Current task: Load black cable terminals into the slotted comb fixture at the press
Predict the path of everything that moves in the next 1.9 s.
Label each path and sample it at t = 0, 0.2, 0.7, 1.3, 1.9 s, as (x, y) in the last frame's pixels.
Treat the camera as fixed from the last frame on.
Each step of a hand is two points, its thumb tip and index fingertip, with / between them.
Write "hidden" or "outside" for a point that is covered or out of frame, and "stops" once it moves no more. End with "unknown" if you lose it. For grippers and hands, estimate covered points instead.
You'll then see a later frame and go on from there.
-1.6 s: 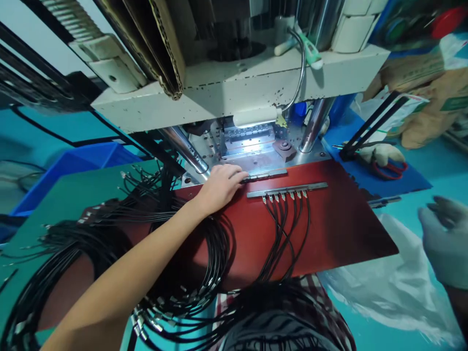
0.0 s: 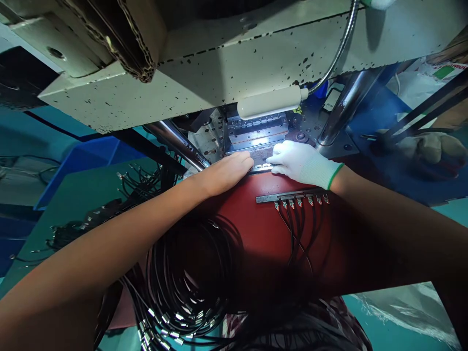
left hand: (250, 168)/(248, 174) (249, 169)/(247, 174) (240, 184)/(238, 187) (248, 168)/(247, 174) (249, 171)/(246, 175)

